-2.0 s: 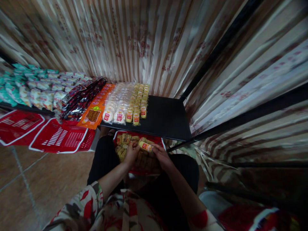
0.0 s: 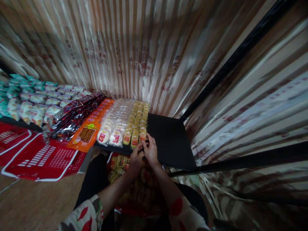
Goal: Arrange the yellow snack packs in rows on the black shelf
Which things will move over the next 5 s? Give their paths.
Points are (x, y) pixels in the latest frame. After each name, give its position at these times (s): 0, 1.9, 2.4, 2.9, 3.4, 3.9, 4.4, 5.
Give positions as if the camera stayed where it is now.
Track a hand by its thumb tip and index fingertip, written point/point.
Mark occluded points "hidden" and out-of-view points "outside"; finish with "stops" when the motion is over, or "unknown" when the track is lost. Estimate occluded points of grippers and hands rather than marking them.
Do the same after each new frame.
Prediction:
yellow snack pack: hidden hidden hidden (143, 171) (147, 179) (151, 175) (148, 163) (143, 143)
right hand: (144, 141)/(146, 133) (143, 162)/(143, 163) (145, 165)/(145, 164) (147, 174)/(147, 168) (152, 188)/(148, 175) (158, 180)/(158, 165) (147, 170)/(147, 164) (145, 147)/(145, 140)

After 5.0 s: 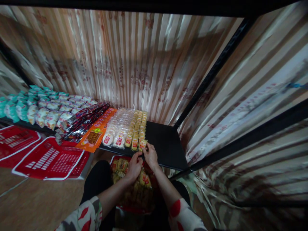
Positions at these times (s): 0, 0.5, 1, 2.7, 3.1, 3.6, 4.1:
yellow snack pack: hidden hidden hidden hidden hidden (133, 191) (145, 180)
left hand: (142, 160)/(143, 153) (141, 158)/(144, 150) (140, 157)/(143, 150) (131, 191)/(133, 189) (123, 197)/(124, 186) (126, 191)/(130, 186) (139, 179)/(140, 172)
right hand: (144, 148)/(144, 143) (143, 147)/(144, 141) (144, 148)/(146, 141) (139, 191)/(136, 187) (133, 202)/(129, 191) (134, 194)/(133, 189) (150, 179)/(148, 181)

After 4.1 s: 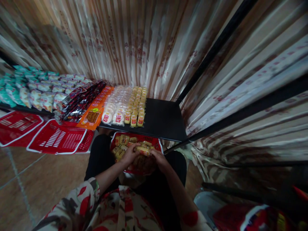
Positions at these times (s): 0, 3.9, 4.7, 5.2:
yellow snack pack: (144, 150) (149, 94) stops
left hand: (140, 151)/(141, 145) (159, 139)/(161, 134) unknown
right hand: (149, 150)/(148, 152) (158, 136)/(155, 131) (140, 156)/(139, 151) (143, 154)/(141, 154)

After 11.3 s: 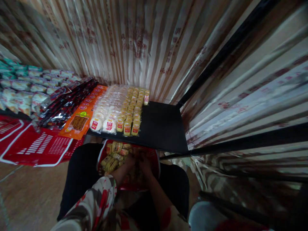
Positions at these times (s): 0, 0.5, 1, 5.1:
yellow snack pack: hidden hidden (145, 152) (146, 102)
right hand: (140, 160)/(139, 154) (139, 161)/(137, 157) (146, 157)/(145, 152) (146, 159)/(143, 159)

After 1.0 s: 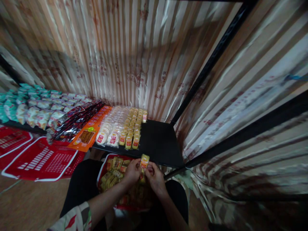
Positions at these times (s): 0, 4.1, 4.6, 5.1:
yellow snack pack: (144, 163) (144, 120) stops
left hand: (140, 167)/(142, 160) (145, 171)/(146, 173) unknown
right hand: (145, 168)/(145, 164) (145, 176)/(143, 176) (146, 173)/(142, 172) (147, 177)/(144, 174)

